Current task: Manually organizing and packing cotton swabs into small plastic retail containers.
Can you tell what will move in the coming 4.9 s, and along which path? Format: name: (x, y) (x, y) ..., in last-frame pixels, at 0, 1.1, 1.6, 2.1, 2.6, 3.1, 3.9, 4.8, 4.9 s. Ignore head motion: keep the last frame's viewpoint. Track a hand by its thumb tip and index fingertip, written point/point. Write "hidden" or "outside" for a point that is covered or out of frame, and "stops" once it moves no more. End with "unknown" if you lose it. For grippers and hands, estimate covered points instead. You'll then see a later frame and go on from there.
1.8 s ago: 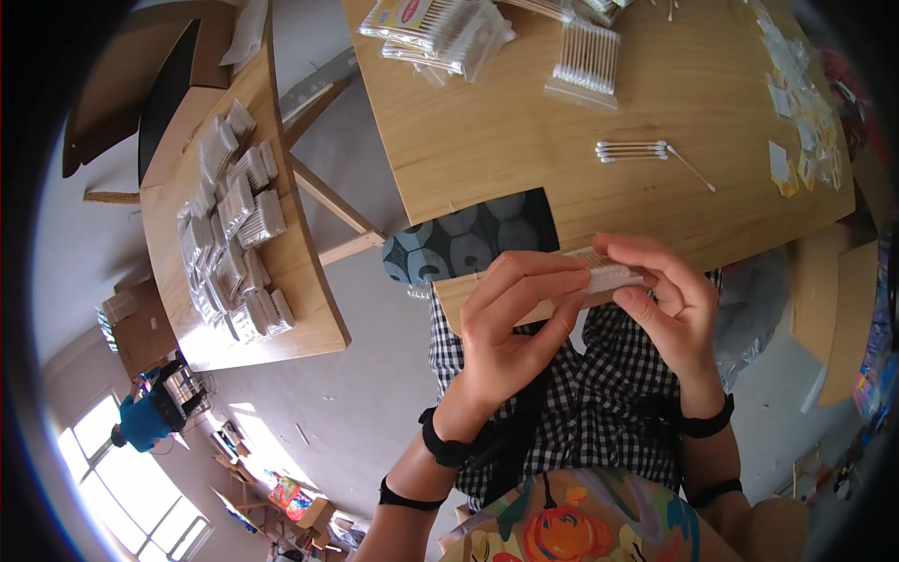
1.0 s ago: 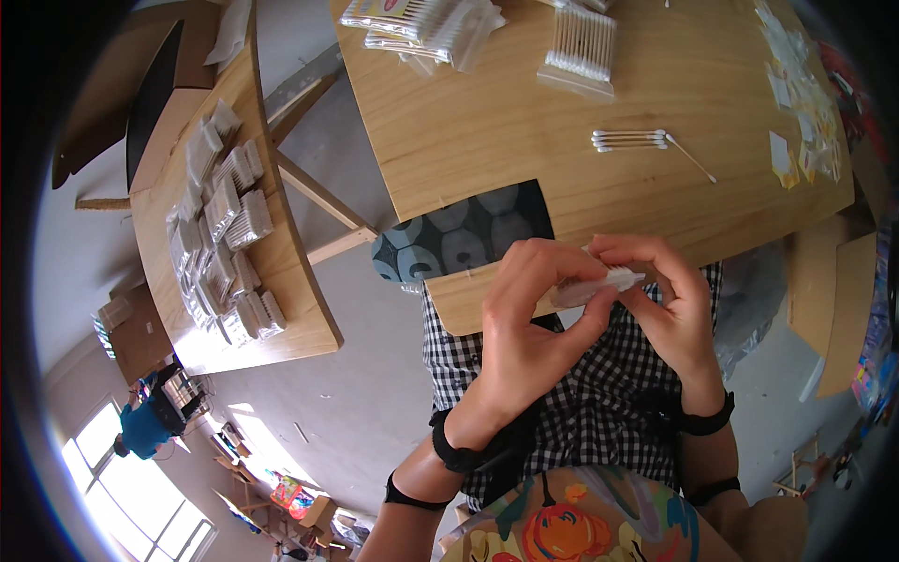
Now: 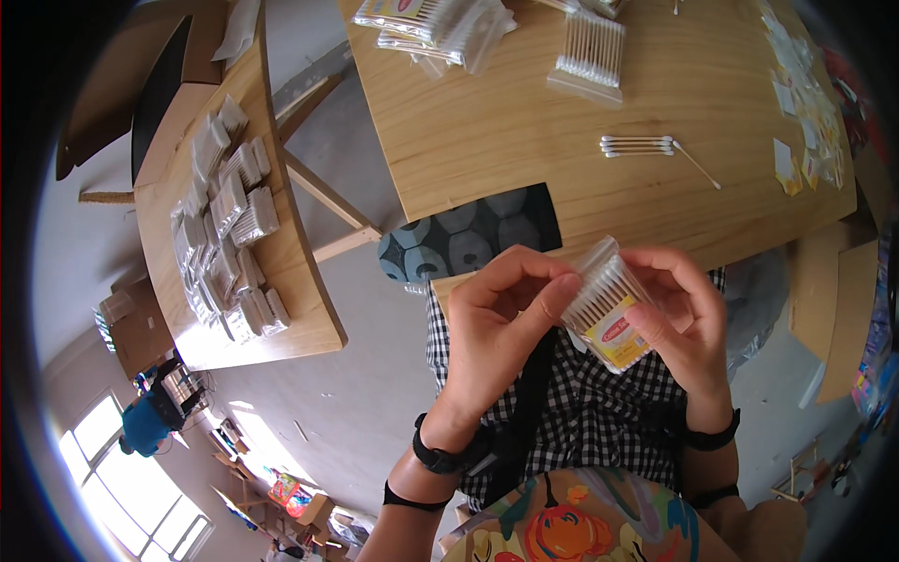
clear bag of cotton swabs with yellow label: (608, 308) (626, 311) (627, 325) (631, 333) (589, 300) (606, 335) (663, 373) (666, 408) (673, 415)
left hand: (570, 283)/(570, 273) (579, 320)/(572, 292) (560, 331)/(566, 317) (561, 356)/(575, 341) (579, 366)/(588, 357) (586, 355)/(549, 276) (626, 396)/(616, 343) (627, 408)/(658, 390) (626, 419)/(658, 395)
right hand: (625, 309)/(624, 256) (623, 337)/(626, 297) (633, 339)/(640, 306) (646, 337)/(650, 316) (658, 309)/(636, 251) (624, 358)/(637, 295) (772, 339)/(721, 357) (701, 460)/(688, 399) (703, 473)/(687, 408)

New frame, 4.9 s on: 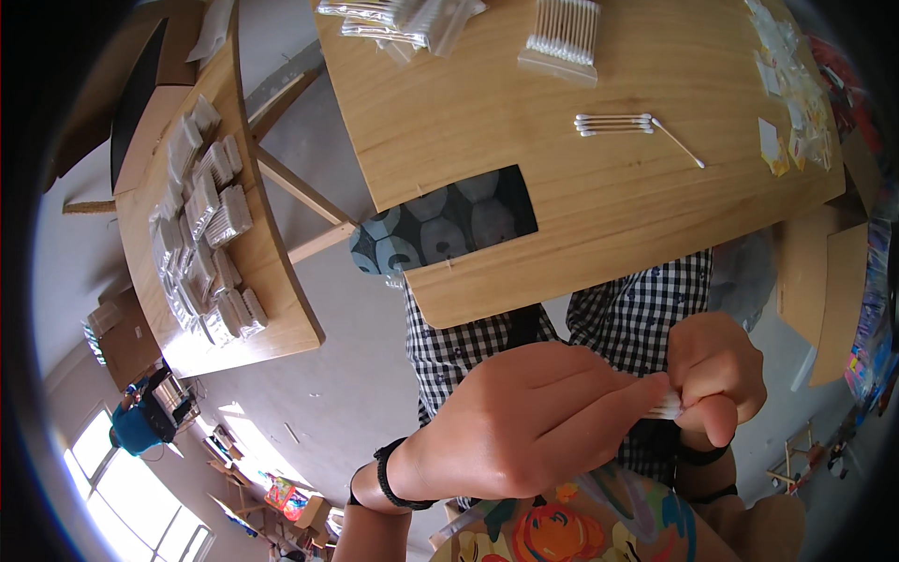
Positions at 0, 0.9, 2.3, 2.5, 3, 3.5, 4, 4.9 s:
clear bag of cotton swabs with yellow label: (663, 405) (648, 417) (637, 413) (636, 410) (641, 408) (647, 406) (649, 417) (645, 399)
left hand: (613, 410)/(646, 384) (654, 459)/(697, 430) (605, 409)/(653, 287) (611, 405)/(654, 286) (614, 381)/(682, 290) (622, 412)/(670, 284) (625, 417)/(658, 283) (605, 426)/(627, 407)
right hand: (698, 465)/(678, 396) (684, 513)/(681, 427) (697, 370)/(664, 388) (693, 362)/(662, 383) (650, 339)/(641, 353) (679, 404)/(664, 387) (697, 431)/(669, 400) (703, 441)/(696, 390)

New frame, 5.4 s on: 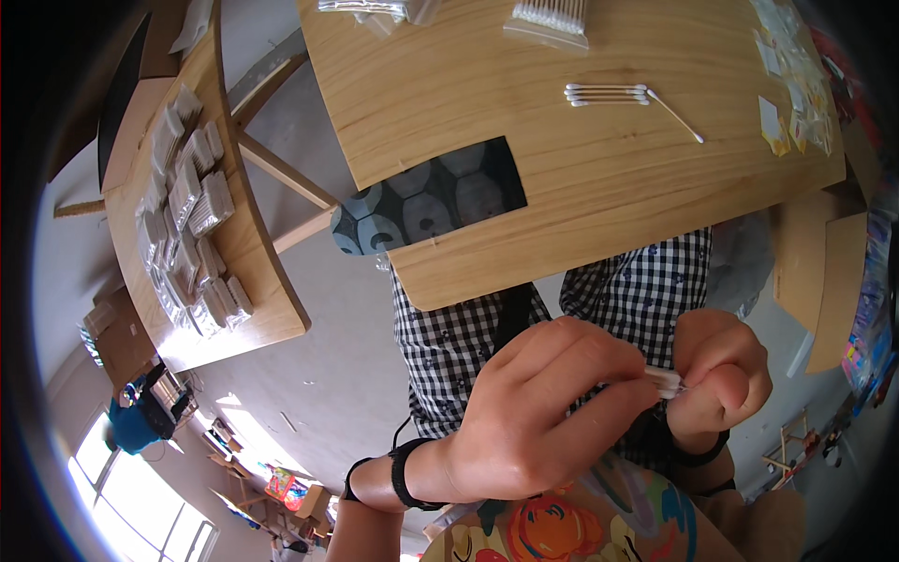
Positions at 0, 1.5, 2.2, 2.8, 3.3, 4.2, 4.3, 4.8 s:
clear bag of cotton swabs with yellow label: (657, 381) (644, 374) (635, 369) hidden hidden (620, 312) (600, 274) (552, 242)
left hand: (618, 403)/(642, 387) (579, 395)/(605, 372) (575, 403)/(601, 379) (578, 395)/(594, 376) (566, 399)/(596, 373) (610, 333)/(618, 286) (586, 300)/(588, 254) (533, 259)/(526, 237)
right hand: (705, 411)/(684, 370) (660, 422)/(674, 371) (640, 411)/(663, 374) (603, 391)/(652, 372) (613, 392)/(654, 368) (615, 317)/(650, 296) (600, 291)/(626, 255) (572, 258)/(580, 247)

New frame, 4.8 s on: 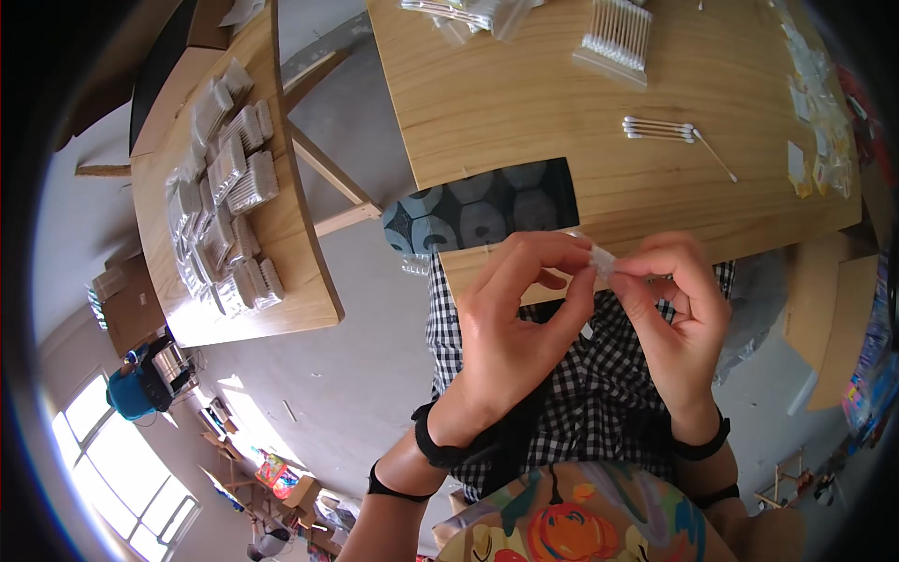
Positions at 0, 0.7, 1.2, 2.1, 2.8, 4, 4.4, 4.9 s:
clear bag of cotton swabs with yellow label: (601, 261) (597, 268) (597, 272) (624, 312) (630, 315) (644, 329) (642, 331) (641, 341)
left hand: (581, 275)/(579, 254) (583, 277)/(566, 273) (561, 290)/(560, 273) (603, 335)/(610, 318) (609, 338)/(613, 323) (596, 349)/(603, 338) (582, 345)/(592, 338) (583, 356)/(588, 345)
right hand: (616, 278)/(625, 268) (601, 287)/(612, 274) (604, 285)/(614, 271) (668, 319)/(677, 307) (673, 322)/(685, 311) (700, 337)/(706, 332) (686, 366)/(700, 353) (689, 362)/(697, 350)

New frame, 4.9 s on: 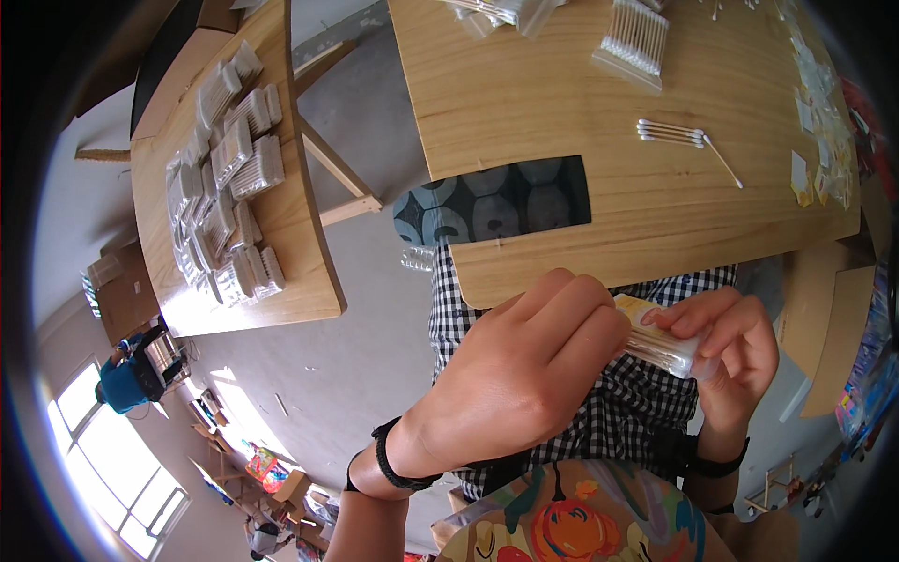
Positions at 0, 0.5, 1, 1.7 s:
clear bag of cotton swabs with yellow label: (653, 337) (644, 327) (648, 316) (652, 336)
left hand: (594, 351)/(603, 340) (591, 339)/(602, 331) (621, 344)/(633, 329) (615, 353)/(618, 344)
right hand: (699, 358)/(706, 347) (693, 333)/(700, 325) (685, 333)/(698, 322) (677, 343)/(691, 334)

